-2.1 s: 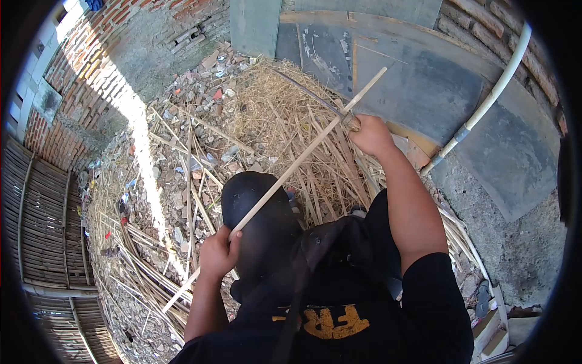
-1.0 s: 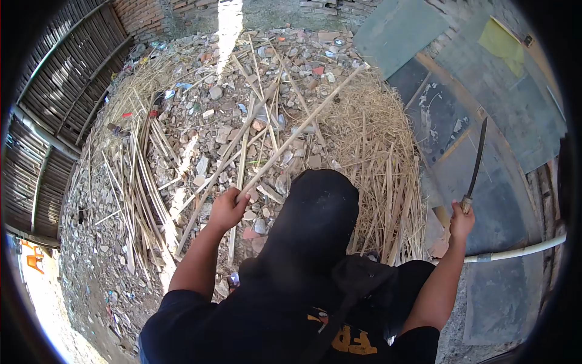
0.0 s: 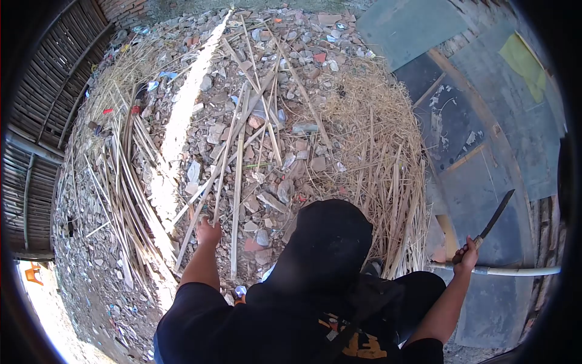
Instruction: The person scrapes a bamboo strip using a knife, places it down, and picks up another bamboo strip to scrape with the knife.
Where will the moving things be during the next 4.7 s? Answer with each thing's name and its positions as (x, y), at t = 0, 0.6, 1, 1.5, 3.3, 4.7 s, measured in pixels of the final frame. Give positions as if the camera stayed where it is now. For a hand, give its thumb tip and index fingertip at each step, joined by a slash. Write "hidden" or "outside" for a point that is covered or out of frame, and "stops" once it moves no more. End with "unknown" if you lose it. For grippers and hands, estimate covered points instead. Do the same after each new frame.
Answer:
long knife with wooden handle: (488, 227) (482, 220) (492, 221) (422, 278) hidden (527, 279)
left hand: (217, 222)/(206, 218) (231, 235)/(214, 224) (230, 233)/(211, 219) (242, 225)/(224, 210) unknown
right hand: (470, 236)/(470, 243) (465, 228)/(466, 236) (470, 241)/(471, 247) (404, 303)/(403, 306) unknown

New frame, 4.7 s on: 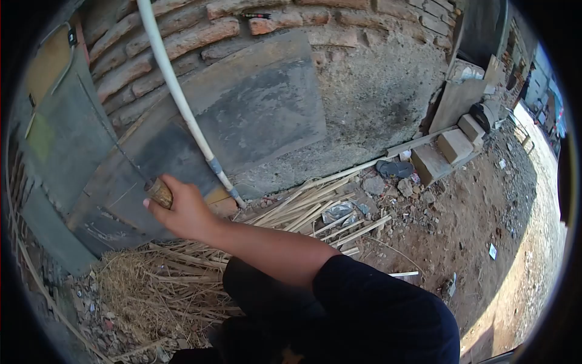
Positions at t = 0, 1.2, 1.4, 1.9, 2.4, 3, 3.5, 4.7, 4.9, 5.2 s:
long knife with wooden handle: (135, 166) (144, 334) (161, 360) (157, 350) (165, 358) (148, 340) (141, 335) (153, 354) (140, 320) (159, 352)
long thin bamboo strip: (59, 314) (159, 352) (162, 351) (172, 354) (171, 353) (162, 351) (161, 346) (169, 338) (162, 345) (169, 341)
left hand: (117, 362)/(110, 356) outside outside outside outside outside outside outside stops
right hand: (148, 201)/(157, 191) (171, 317)/(160, 312) (176, 329)/(168, 325) (178, 323)/(166, 319) (181, 327)/(174, 327) (172, 318)/(164, 315) (169, 314)/(162, 312) (166, 321)/(158, 319) (169, 302)/(162, 298) (175, 317)/(165, 315)

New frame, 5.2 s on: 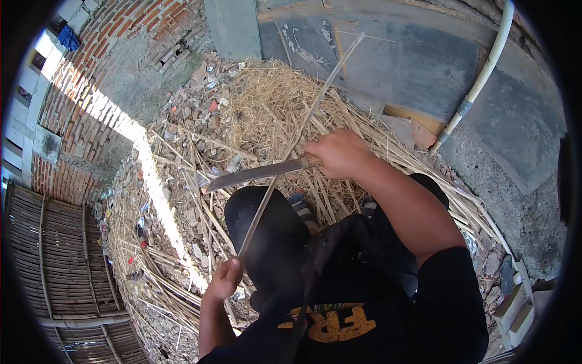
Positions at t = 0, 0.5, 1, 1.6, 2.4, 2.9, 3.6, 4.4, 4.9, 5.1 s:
long knife with wooden handle: (266, 170) (266, 169) (270, 138) (269, 140) (267, 129) (263, 171) (260, 175) (259, 167) (256, 183) (264, 158)
long thin bamboo strip: (280, 170) (278, 169) (276, 172) (270, 171) (269, 168) (273, 176) (265, 181) (269, 186) stops
left hand: (235, 258)/(245, 274) (237, 259)/(246, 272) (238, 258)/(243, 270) (232, 248)/(232, 254) (232, 250)/(233, 257) (239, 249)/(233, 251) (241, 248)/(239, 248) (244, 245)/(244, 249) (242, 250)/(244, 253) (244, 250)/(242, 252)
right hand: (329, 163)/(320, 152) (329, 158)/(322, 149) (330, 153)/(325, 141) (329, 154)/(322, 136) (331, 147)/(326, 130) (326, 167)/(320, 156) (319, 177)/(315, 167) (314, 167)/(312, 159) (314, 174)/(308, 166) (322, 159)/(316, 150)

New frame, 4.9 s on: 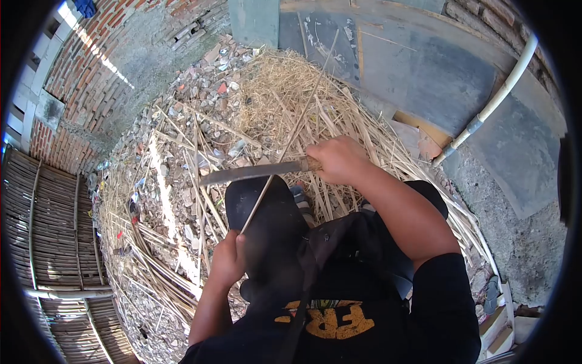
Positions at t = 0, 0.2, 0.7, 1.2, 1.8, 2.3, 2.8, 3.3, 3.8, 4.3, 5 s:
long knife with wooden handle: (264, 169) (275, 145) (271, 142) (264, 163) (282, 133) (277, 134) (269, 160) (260, 172) (266, 141) (276, 141) (322, 84)
long thin bamboo strip: (273, 175) (272, 177) (271, 175) (277, 175) (276, 178) (271, 176) (272, 170) (278, 174) (268, 167) (271, 169) (260, 194)
left hand: (241, 236)/(241, 239) (243, 237)/(240, 238) (243, 235)/(241, 239) (246, 240)/(245, 242) (247, 243)/(244, 247) (241, 243)/(237, 250) (246, 232)/(243, 238) (251, 233)/(246, 239) (237, 237)/(232, 246) (229, 248)/(223, 257) (205, 271)/(200, 273)
right hand: (323, 167)/(319, 158) (333, 153)/(328, 144) (329, 153)/(328, 144) (328, 163)/(323, 154) (340, 147)/(337, 137) (333, 153)/(333, 142) (329, 159)/(326, 147) (324, 163)/(319, 151) (334, 151)/(329, 136) (342, 142)/(341, 132) (374, 112)/(373, 98)

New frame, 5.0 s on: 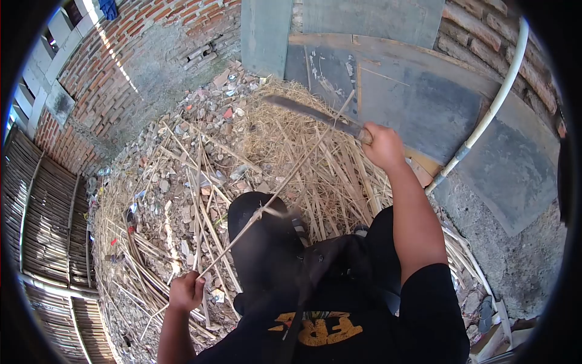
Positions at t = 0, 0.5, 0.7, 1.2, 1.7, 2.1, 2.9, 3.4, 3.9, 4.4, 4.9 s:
long knife with wooden handle: (322, 116) (362, 99) (359, 95) (284, 181) (275, 171) (304, 137) (277, 178) (303, 144) (324, 124) (313, 128) (285, 159)
long thin bamboo strip: (260, 212) (271, 192) (279, 190) (284, 185) (275, 193) (271, 193) (278, 195) (276, 199) (272, 198) (271, 197) (285, 220)
left hand: (203, 279)/(198, 281) (213, 265)/(213, 272) (230, 262)/(225, 268) (239, 253)/(236, 253) (234, 248)/(231, 245) (234, 251)/(231, 249) (237, 254)/(233, 253) (233, 263)/(229, 260) (220, 268)/(217, 266) (221, 265)/(217, 267) (243, 255)/(240, 256)
right hand: (367, 143)/(366, 130) (375, 133)/(381, 125) (373, 137)/(378, 127) (343, 186)/(340, 176) (323, 184)/(321, 176) (337, 166)/(338, 160) (328, 181)/(326, 173) (344, 170)/(341, 163) (356, 153)/(357, 148) (349, 156)/(348, 146) (340, 174)/(338, 161)

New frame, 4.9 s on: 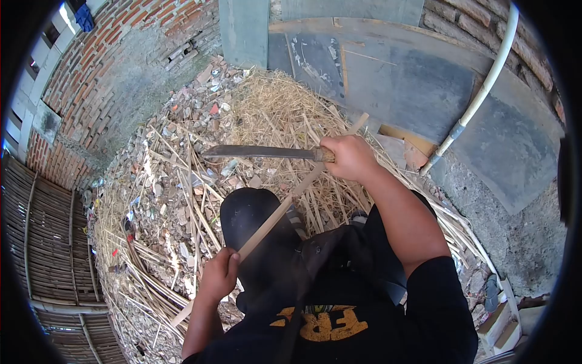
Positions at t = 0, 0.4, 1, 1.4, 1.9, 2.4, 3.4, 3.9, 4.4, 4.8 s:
long knife with wooden handle: (271, 152) (265, 161) (268, 170) (280, 139) (347, 79) (421, 203) hidden hidden hidden hidden
long thin bamboo strip: (277, 215) (272, 198) (265, 193) (257, 195) (190, 224) (203, 219) hidden hidden hidden hidden
left hand: (237, 255)/(235, 256) (236, 253)/(232, 259) (233, 249)/(228, 260) (225, 248)/(220, 260) (192, 258)/(187, 262) (212, 250)/(216, 258) (222, 264)/(228, 265) (221, 275)/(227, 277) (223, 273)/(230, 276) (226, 275)/(234, 277)
right hand: (329, 162)/(327, 149) (325, 167)/(320, 154) (328, 174)/(320, 161) (333, 156)/(330, 144) (369, 116)/(373, 105) (420, 220)/(424, 217) (407, 234)/(409, 236) (407, 224)/(411, 225) (399, 223)/(403, 226) (398, 223)/(403, 225)

